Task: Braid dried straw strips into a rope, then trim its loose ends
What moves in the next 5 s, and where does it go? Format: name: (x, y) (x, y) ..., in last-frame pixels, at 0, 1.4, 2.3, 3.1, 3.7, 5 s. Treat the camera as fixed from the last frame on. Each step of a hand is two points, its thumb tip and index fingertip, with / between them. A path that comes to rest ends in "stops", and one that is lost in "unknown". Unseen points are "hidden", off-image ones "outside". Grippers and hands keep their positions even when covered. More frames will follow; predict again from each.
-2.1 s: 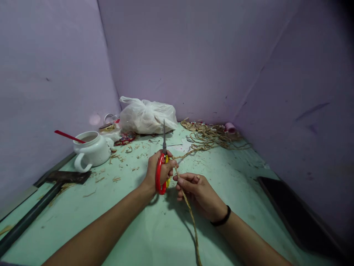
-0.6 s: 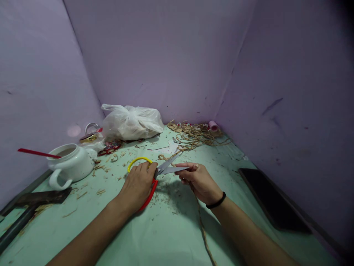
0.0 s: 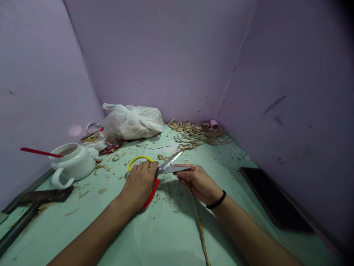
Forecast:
scissors with red and yellow handles: (158, 171) (158, 172) (147, 163) (151, 164) (147, 159) (159, 173)
braided straw rope: (189, 185) (191, 183) (162, 189) (164, 185) (164, 179) (188, 183)
left hand: (151, 174)/(157, 167) (151, 177)/(159, 173) (159, 169)/(154, 162) (165, 172)/(158, 163) (160, 167)/(154, 161) (152, 173)/(158, 169)
right hand: (176, 176)/(172, 168) (181, 177)/(174, 169) (163, 200)/(165, 192) (158, 186)/(160, 195) (161, 181)/(159, 183) (177, 179)/(171, 172)

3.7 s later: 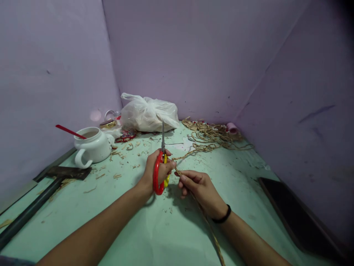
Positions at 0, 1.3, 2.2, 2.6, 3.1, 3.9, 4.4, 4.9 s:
scissors with red and yellow handles: (163, 151) (173, 167) (172, 167) (165, 159) (165, 160) (173, 167) (172, 167) (169, 162)
braided straw rope: (179, 174) (205, 182) (205, 185) (194, 179) (196, 176) (198, 184) (198, 185) (195, 176)
left hand: (176, 162)/(170, 155) (167, 167)/(172, 164) (164, 168)/(169, 169) (164, 166)/(168, 165) (161, 170)/(167, 164) (167, 170)/(174, 165) (166, 170)/(171, 169) (165, 167)/(172, 165)
right hand: (178, 176)/(173, 178) (193, 176)/(187, 168) (194, 178)/(188, 170) (189, 175)/(188, 172) (189, 168)/(184, 165) (188, 174)/(188, 177) (189, 172)/(190, 177) (192, 170)/(187, 161)

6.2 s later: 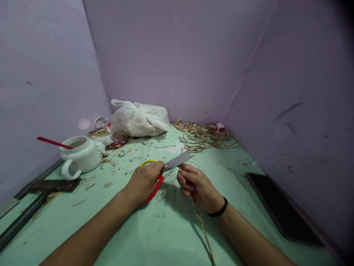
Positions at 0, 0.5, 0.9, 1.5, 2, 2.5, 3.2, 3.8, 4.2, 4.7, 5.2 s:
scissors with red and yellow handles: (163, 169) (159, 166) (163, 169) (160, 166) (165, 170) (164, 170) (158, 165) (162, 166) (168, 169) (167, 171) (168, 175)
braided straw rope: (188, 186) (171, 182) (173, 183) (187, 180) (189, 185) (188, 184) (176, 179) (172, 177) (177, 179) (182, 180) (178, 180)
left hand: (158, 174)/(162, 173) (172, 178)/(167, 170) (174, 184)/(171, 175) (157, 178)/(164, 167) (158, 172)/(165, 163) (157, 171)/(163, 169) (168, 175)/(165, 169) (176, 180)/(169, 170) (179, 183)/(175, 174) (161, 175)/(167, 168) (164, 180)/(167, 171)
right hand: (179, 172)/(178, 171) (167, 187)/(164, 165) (176, 174)/(171, 165) (181, 168)/(178, 166) (181, 175)/(176, 166) (182, 175)/(178, 169) (175, 177)/(173, 170) (178, 174)/(176, 164) (179, 170)/(179, 165) (182, 169)/(180, 163) (179, 173)/(178, 170)

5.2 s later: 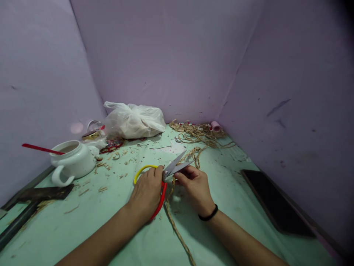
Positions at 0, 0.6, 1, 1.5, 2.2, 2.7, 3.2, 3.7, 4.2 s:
scissors with red and yellow handles: (164, 176) (164, 177) (165, 175) (164, 174) (164, 174) (157, 167) (164, 171) (158, 170) (160, 171)
left hand: (160, 181)/(163, 172) (160, 181)/(162, 175) (159, 181)/(162, 171) (157, 178)/(160, 167) (155, 178)/(159, 171) (164, 177)/(163, 171) (173, 185)/(170, 176) (156, 179)/(161, 173) (152, 176)/(161, 164)

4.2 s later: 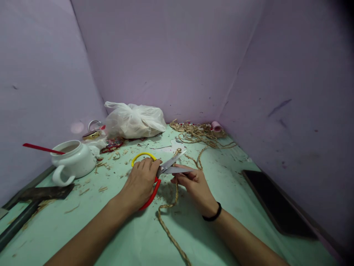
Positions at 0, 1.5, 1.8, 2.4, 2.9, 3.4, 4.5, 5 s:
scissors with red and yellow handles: (160, 171) (151, 167) (150, 167) (157, 170) (159, 171) (159, 171) (156, 167) (157, 171)
braided straw rope: (176, 181) (174, 181) (174, 180) (178, 181) (178, 184) (179, 185) (167, 179) (175, 178)
left hand: (152, 176)/(161, 164) (147, 176)/(152, 170) (145, 174)/(151, 171) (153, 175)/(158, 174) (152, 171)/(158, 165) (151, 173)/(156, 171) (169, 181)/(163, 171) (158, 180)/(162, 172)

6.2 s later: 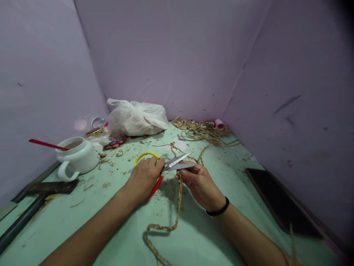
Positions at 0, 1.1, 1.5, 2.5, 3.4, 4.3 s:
scissors with red and yellow handles: (164, 168) (160, 166) (161, 166) (151, 158) (160, 176) (154, 165)
braided straw rope: (181, 180) (184, 182) (188, 184) (171, 178) (183, 168) (163, 182)
left hand: (156, 170)/(162, 167) (153, 167)/(159, 161) (154, 167)/(160, 163) (162, 168)/(159, 163) (172, 187)/(170, 182) (166, 170)/(163, 167)
right hand: (179, 171)/(177, 169) (179, 173)/(179, 175) (181, 173)/(178, 177) (169, 182)/(170, 176) (205, 140)/(207, 139) (179, 145)/(178, 148)

